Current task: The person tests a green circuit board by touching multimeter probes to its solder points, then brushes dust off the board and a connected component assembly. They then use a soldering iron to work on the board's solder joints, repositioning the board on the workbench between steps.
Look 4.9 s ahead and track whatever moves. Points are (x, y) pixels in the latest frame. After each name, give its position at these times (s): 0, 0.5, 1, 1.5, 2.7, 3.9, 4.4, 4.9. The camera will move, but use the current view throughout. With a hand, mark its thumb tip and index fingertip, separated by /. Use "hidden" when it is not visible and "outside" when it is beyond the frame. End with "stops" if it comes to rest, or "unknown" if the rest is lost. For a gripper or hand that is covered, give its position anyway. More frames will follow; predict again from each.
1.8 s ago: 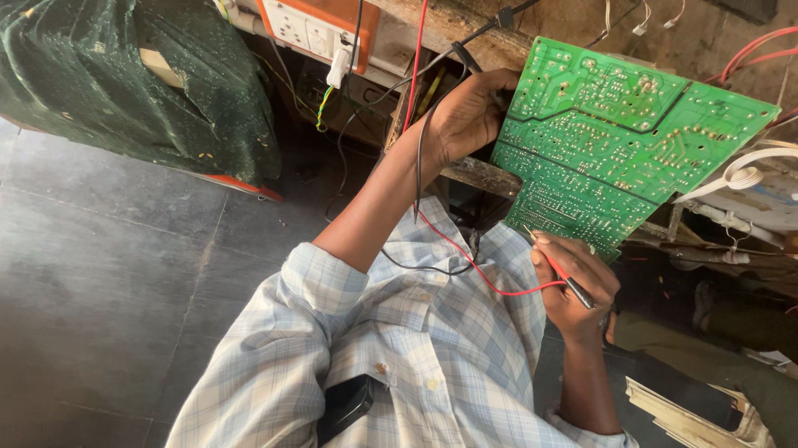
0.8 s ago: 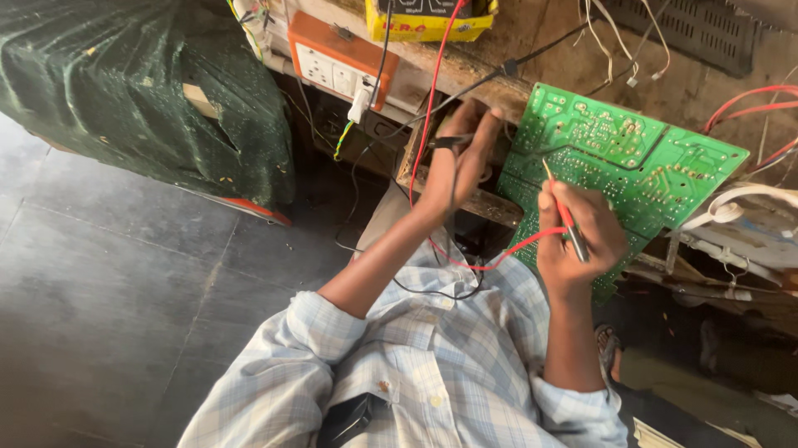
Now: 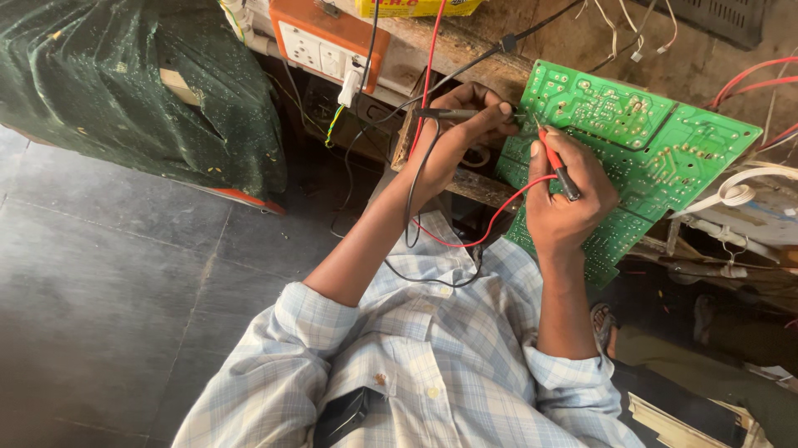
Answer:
red multimeter probe: (555, 162) (550, 160) (545, 159) (543, 161) (573, 181) (560, 173) stops
left hand: (505, 107)/(502, 106) (501, 104)/(496, 107) (500, 106)/(498, 108) (501, 107)/(496, 107) (503, 104)/(499, 105) (519, 125)/(507, 112) stops
right hand: (537, 143)/(550, 134) (532, 142)/(545, 128) (529, 142)/(541, 123) (528, 144)/(538, 125) (556, 152)/(566, 143) (547, 148)/(554, 138) stops

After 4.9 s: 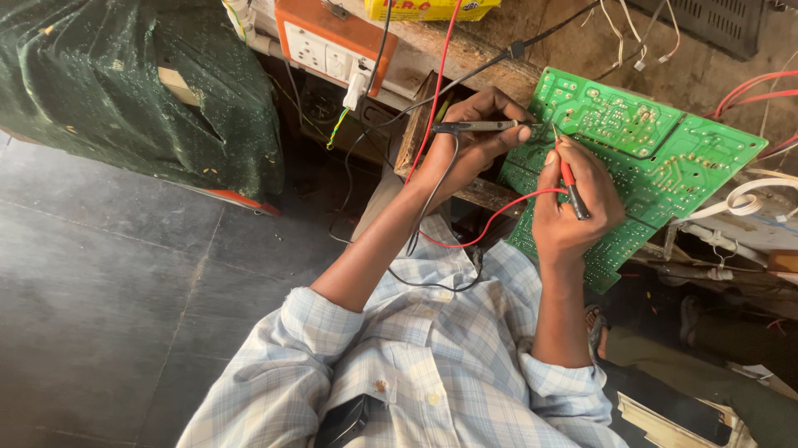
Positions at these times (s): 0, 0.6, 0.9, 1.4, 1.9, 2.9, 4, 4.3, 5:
red multimeter probe: (570, 179) (568, 179) (574, 182) (572, 179) (570, 186) (561, 185) (541, 190) stops
right hand: (555, 153)/(564, 142) (555, 156)/(560, 145) (563, 151)/(571, 142) (557, 155)/(564, 145) (556, 156)/(561, 145) (553, 157)/(557, 143) (536, 163)/(542, 145) stops

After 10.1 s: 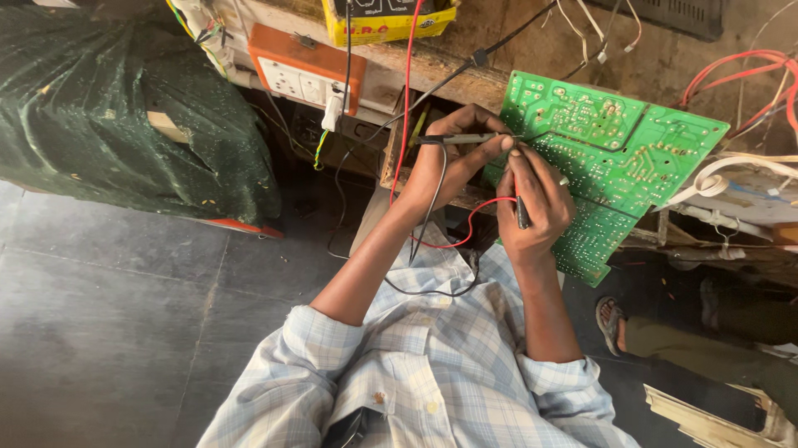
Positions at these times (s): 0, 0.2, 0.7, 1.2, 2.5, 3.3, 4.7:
green circuit board: (590, 169) (590, 169) (590, 169) (590, 169) (618, 172) (616, 160) (608, 133)
red multimeter probe: (519, 193) (518, 194) (523, 200) (532, 327) stops
black multimeter probe: (465, 139) (465, 139) (464, 141) (463, 163) hidden hidden hidden
left hand: (507, 142)/(501, 136) (507, 142)/(501, 136) (507, 142)/(500, 135) (508, 164)/(497, 146) (564, 67)/(530, 72) (516, 79)/(513, 77) (536, 52)/(550, 39)
right hand: (512, 165)/(515, 151) (512, 167)/(514, 151) (513, 173)/(517, 157) (520, 306)/(510, 287) (670, 287)/(599, 286) (671, 270)/(656, 257) (693, 213)/(690, 193)

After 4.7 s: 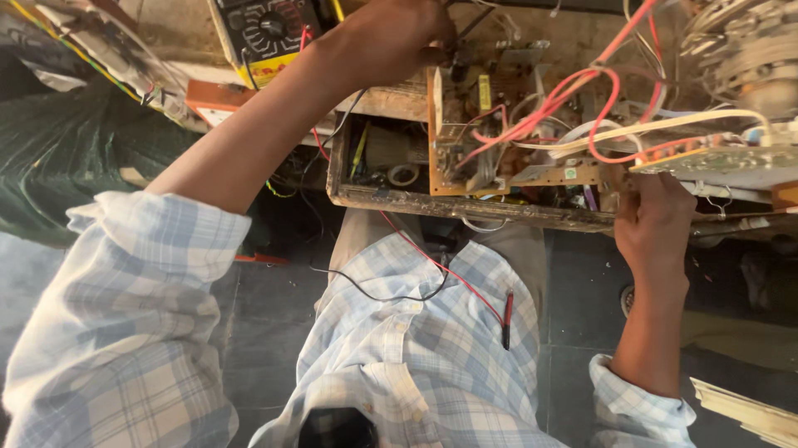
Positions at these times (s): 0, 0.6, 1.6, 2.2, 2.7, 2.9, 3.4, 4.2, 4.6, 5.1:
green circuit board: (517, 124) (519, 123) (522, 125) (528, 128) (532, 129) (532, 126) (532, 123) (485, 160) (489, 167) (486, 146)
left hand: (439, 60)/(450, 46) (439, 44)/(442, 46) (446, 54)/(456, 50) (459, 48)/(476, 47) unknown
right hand: (636, 189)/(627, 170) (630, 189)/(623, 175) (625, 185)/(622, 176) (628, 177)/(625, 163) (626, 182)/(628, 168) (617, 178)/(624, 175) (666, 152)/(694, 115) (567, 93)/(578, 66) (573, 99)/(581, 77) (598, 99)/(598, 81)

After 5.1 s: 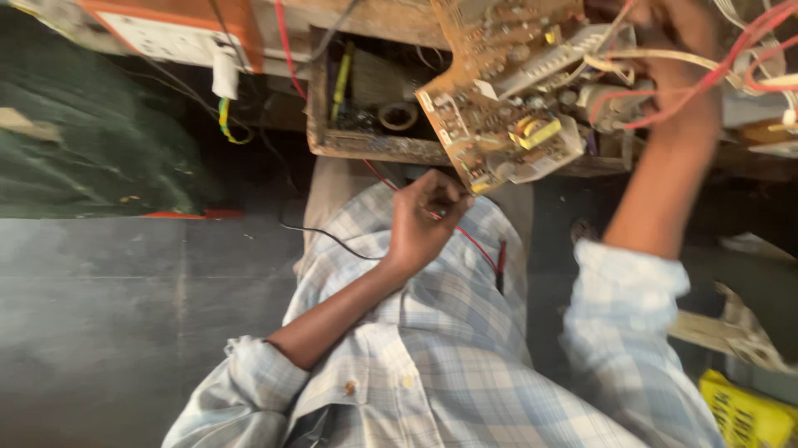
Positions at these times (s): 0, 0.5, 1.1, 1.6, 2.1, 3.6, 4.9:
green circuit board: (511, 81) (515, 98) (515, 98) (515, 98) (512, 99) (506, 97) (517, 87)
red-handled paintbrush: (409, 82) (393, 89) (355, 104) (633, 267) (613, 191) (581, 180) (496, 191)
left hand: (470, 200)/(453, 199) (348, 103)/(363, 80) (274, 168)/(252, 137) (461, 231)/(459, 236) (467, 198)/(464, 206) stops
right hand: (645, 22)/outside (701, 151)/(693, 135) (626, 240)/(608, 205) (673, 283)/(665, 264) (630, 172)/(619, 191) (531, 179)/(559, 165) (507, 215)/(517, 190)

